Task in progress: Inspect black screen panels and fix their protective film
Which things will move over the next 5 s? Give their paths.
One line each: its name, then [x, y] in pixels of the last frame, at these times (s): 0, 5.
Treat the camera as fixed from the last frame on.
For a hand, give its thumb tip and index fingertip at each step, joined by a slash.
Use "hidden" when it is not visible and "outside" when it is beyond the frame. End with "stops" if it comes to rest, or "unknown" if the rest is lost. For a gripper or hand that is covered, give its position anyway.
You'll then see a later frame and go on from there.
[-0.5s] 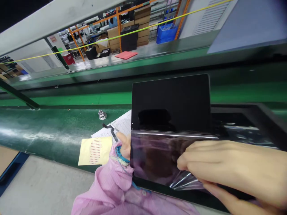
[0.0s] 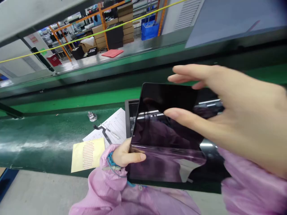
black screen panel: [167, 133] [137, 123]
clear protective film: [166, 161] [142, 115]
left hand: [147, 157]/[143, 149] [110, 112]/[126, 104]
right hand: [166, 108]/[176, 68] [150, 115]/[139, 77]

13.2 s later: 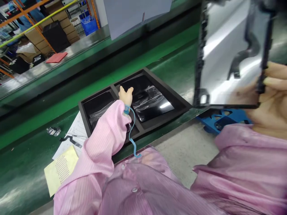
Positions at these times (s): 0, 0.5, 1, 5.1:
black screen panel: [147, 99] [136, 106] stops
black screen panel: hidden [92, 78] [107, 144] [98, 145]
left hand: [130, 86]/[123, 85] [94, 114]/[109, 116] [87, 124]/[89, 120] [100, 154]/[102, 153]

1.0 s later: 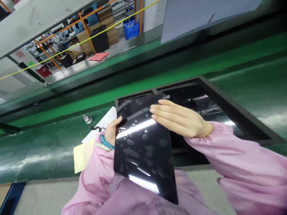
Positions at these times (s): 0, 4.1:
left hand: [124, 118]/[126, 115] [141, 150]/[139, 150]
right hand: [159, 120]/[150, 122] [140, 118]/[139, 117]

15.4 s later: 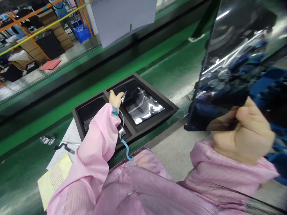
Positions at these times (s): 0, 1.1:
black screen panel: [139, 103] [135, 97]
black screen panel: [238, 66] [80, 126]
left hand: [122, 90]/[115, 87] [75, 138]/[75, 136]
right hand: [230, 108]/[233, 91] [120, 100]/[128, 89]

